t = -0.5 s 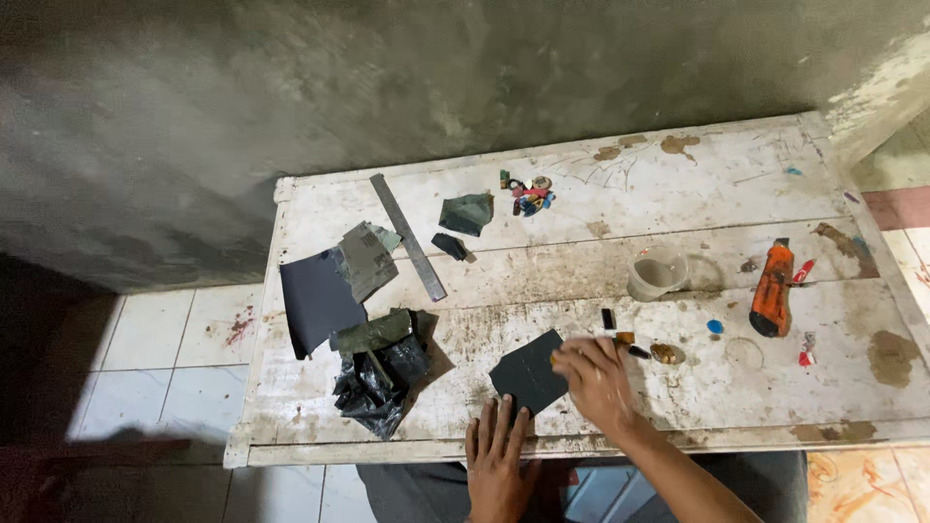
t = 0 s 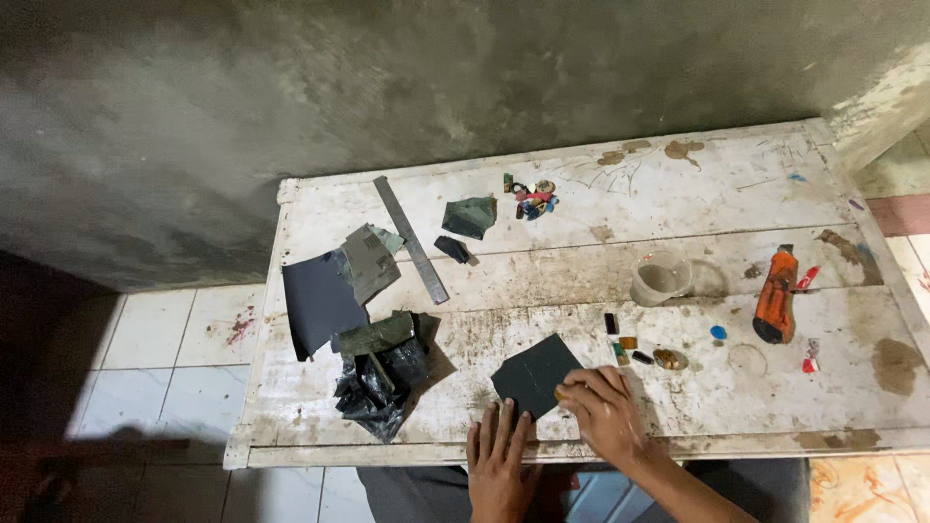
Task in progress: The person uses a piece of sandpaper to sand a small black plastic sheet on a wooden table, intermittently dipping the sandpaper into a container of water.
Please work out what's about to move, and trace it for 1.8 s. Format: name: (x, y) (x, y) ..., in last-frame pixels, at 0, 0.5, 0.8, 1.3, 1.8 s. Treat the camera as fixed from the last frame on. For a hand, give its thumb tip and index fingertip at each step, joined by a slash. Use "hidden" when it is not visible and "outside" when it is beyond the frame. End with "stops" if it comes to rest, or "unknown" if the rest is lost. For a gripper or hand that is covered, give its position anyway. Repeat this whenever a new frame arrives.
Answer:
small amber stone: (562, 392) (574, 343) (585, 351) (634, 324) hidden
right hand: (563, 396)/(559, 389) (583, 347)/(570, 331) (596, 358)/(582, 343) (639, 325)/(628, 323) (671, 283)/(645, 278)

